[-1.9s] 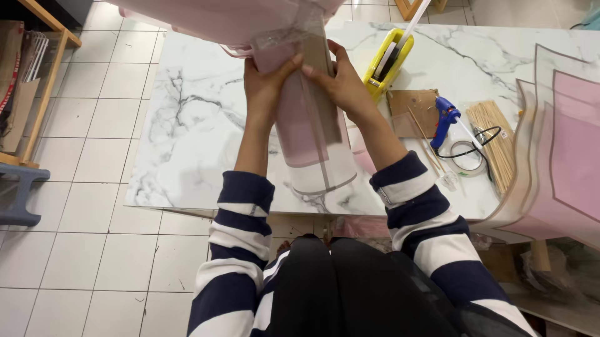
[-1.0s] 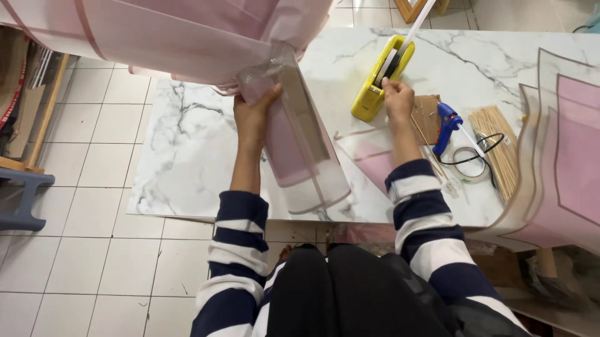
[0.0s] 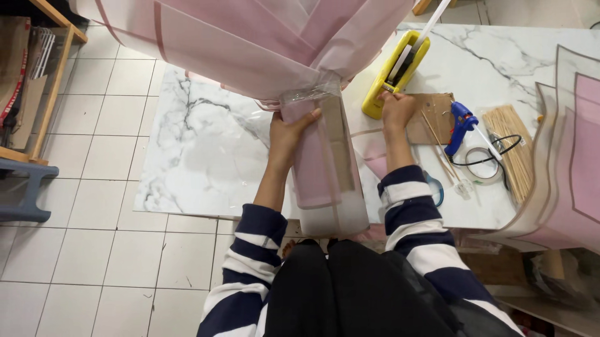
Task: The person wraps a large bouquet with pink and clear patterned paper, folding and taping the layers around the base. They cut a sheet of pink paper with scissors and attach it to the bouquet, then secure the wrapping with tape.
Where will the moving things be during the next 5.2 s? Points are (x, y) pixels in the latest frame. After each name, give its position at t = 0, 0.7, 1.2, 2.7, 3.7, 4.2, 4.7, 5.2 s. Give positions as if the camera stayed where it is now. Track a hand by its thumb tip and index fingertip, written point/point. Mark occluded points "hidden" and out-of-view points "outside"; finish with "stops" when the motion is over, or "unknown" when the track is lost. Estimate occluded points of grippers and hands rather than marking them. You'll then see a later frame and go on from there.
pink and white wrapped bouquet: (295, 70) (307, 75) (304, 78) (285, 40) (286, 59) (291, 61) (290, 75) (299, 83)
left hand: (328, 108)/(300, 105) (339, 116)/(305, 109) (327, 115)/(296, 105) (295, 82)/(276, 79) (305, 89)/(280, 88) (311, 93)/(283, 94) (312, 109)/(283, 112) (320, 114)/(297, 119)
right hand: (382, 91)/(380, 95) (333, 112)/(329, 87) (325, 99)/(354, 77) (287, 151)/(293, 132) (305, 89)/(313, 78) (314, 90)/(322, 77) (378, 71)/(383, 76) (382, 87)/(375, 97)

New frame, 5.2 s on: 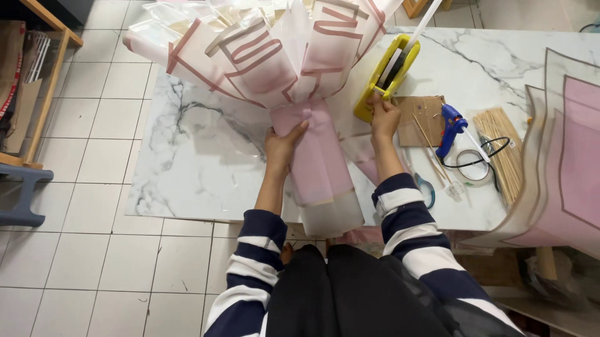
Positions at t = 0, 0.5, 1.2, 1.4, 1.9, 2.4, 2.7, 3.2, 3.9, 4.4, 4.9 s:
pink and white wrapped bouquet: (292, 89) (294, 91) (296, 91) (294, 92) (295, 96) (294, 96) (282, 86) (269, 97) (276, 98) stops
left hand: (314, 120)/(291, 124) (312, 118)/(289, 122) (318, 120)/(286, 120) (318, 122)/(286, 122) (317, 124)/(285, 125) (318, 122)/(288, 124) (305, 109)/(285, 117) (298, 136)/(266, 129) (303, 146)/(304, 131) (310, 151)/(305, 129) (312, 153)/(303, 129)
right hand: (376, 92)/(369, 101) (374, 94)/(367, 101) (323, 109)/(318, 88) (322, 104)/(319, 86) (327, 97)/(332, 82) (326, 115)/(319, 103) (329, 124)/(333, 107) (309, 145)/(310, 127) (389, 82)/(391, 87) (375, 94)/(376, 102) (381, 91)/(378, 98)

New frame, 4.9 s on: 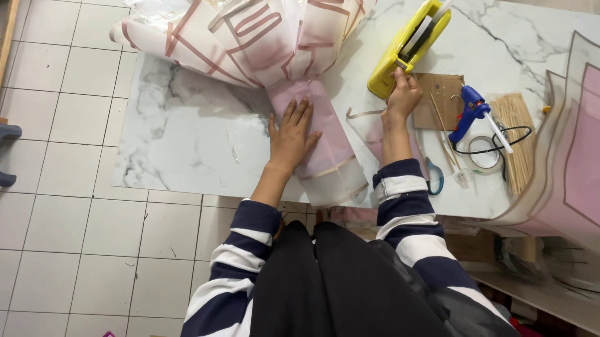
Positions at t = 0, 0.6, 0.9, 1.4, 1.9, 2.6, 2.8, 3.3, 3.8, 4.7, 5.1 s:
left hand: (319, 132)/(312, 104) (320, 134)/(312, 104) (322, 136)/(310, 98) (321, 137)/(319, 103) (320, 133)/(317, 108) (287, 104)/(276, 112) (285, 91)/(273, 98) (277, 105)/(253, 105) (329, 144)/(322, 121) (329, 145)/(322, 126) (328, 145)/(321, 127)
right hand: (399, 68)/(394, 75) (335, 111)/(334, 105) (317, 111)/(324, 100) (321, 118)/(327, 106) (330, 131)/(337, 120) (308, 100)/(310, 103) (300, 103)/(298, 100) (303, 96)/(306, 99) (334, 37)/(339, 45) (331, 51)/(331, 47) (317, 79)/(321, 76)

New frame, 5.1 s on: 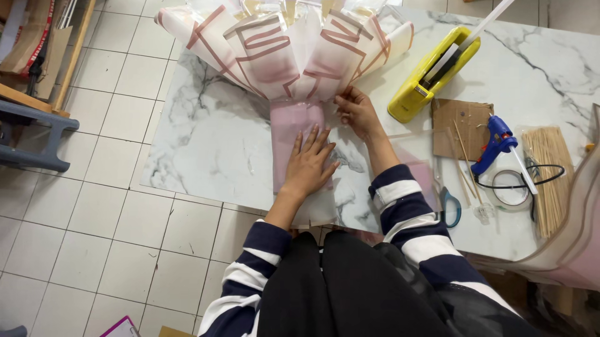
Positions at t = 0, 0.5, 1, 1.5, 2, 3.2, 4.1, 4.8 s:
small pink paper piece with clear border: (412, 164) (412, 164) (412, 164) (412, 164) (418, 180) (399, 171) (393, 168) (394, 185)
left hand: (339, 163)/(334, 145) (339, 164)/(333, 146) (337, 165)/(334, 146) (339, 165)/(335, 147) (383, 161)/(377, 130) (400, 196)/(396, 170) (406, 207)/(397, 169) (370, 161)/(381, 161)
right hand: (335, 98)/(339, 95) (330, 98)/(333, 96) (335, 99)/(338, 97) (371, 90)/(377, 81) (422, 177)/(429, 162) (446, 161)/(455, 140) (318, 252)/(332, 253) (392, 203)/(393, 160)

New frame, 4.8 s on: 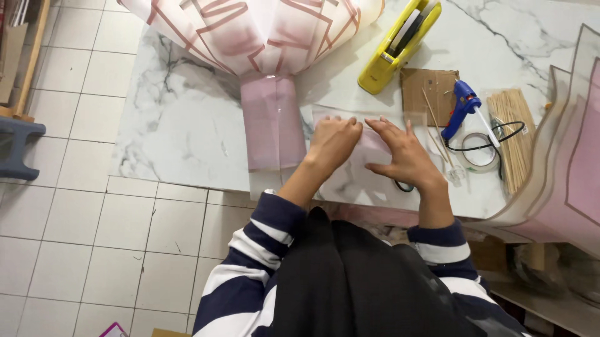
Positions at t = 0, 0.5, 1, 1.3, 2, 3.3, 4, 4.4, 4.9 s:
small pink paper piece with clear border: (367, 145) (282, 97) (303, 115) (324, 106) (357, 105) hidden (325, 81) stops
large pink paper sheet with clear border: (579, 159) (579, 159) (579, 159) (579, 159) outside (458, 123) (204, 108) (240, 111) (270, 154)
left hand: (346, 132)/(357, 130) (288, 118)/(273, 98) (309, 133)/(308, 103) (345, 141)/(341, 110) (341, 150)/(343, 125) (329, 155)/(329, 140) (202, 138)/(192, 110) (217, 140)/(194, 120) (233, 162)/(235, 117)
right hand: (369, 169)/(367, 125) (303, 162)/(297, 126) (292, 162)/(309, 124) (325, 152)/(335, 126) (557, 203)/(584, 179) (348, 170)/(315, 161) (279, 200)/(254, 162) (311, 154)/(302, 143) (394, 161)/(382, 147)

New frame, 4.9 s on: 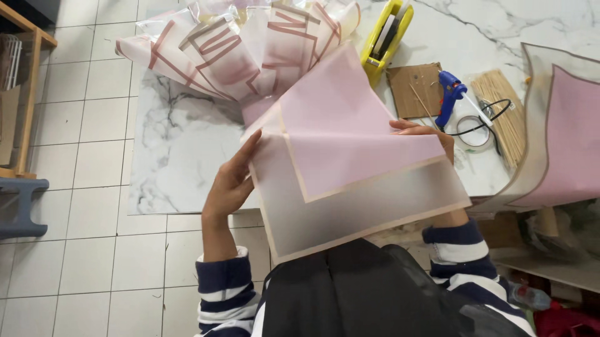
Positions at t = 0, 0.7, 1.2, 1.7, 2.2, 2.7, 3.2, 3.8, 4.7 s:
large pink paper sheet with clear border: (347, 150) (344, 150) (359, 144) (345, 127) (349, 144) (364, 113) (295, 123) (305, 146) (314, 163)
left hand: (258, 178)/(256, 134) (282, 172)/(257, 146) (284, 179)/(290, 159) (262, 157)/(270, 160) (288, 182)/(282, 163) (275, 179)/(275, 163) (248, 197)/(254, 172) (266, 161)/(259, 162) (254, 125)/(251, 131)
right hand: (416, 149)/(400, 139) (389, 144)/(389, 154) (398, 138)/(399, 155) (393, 153)/(379, 144) (392, 160)/(390, 155) (417, 124)/(402, 120) (325, 150)/(332, 129) (345, 139)/(353, 117) (372, 94)/(357, 69)

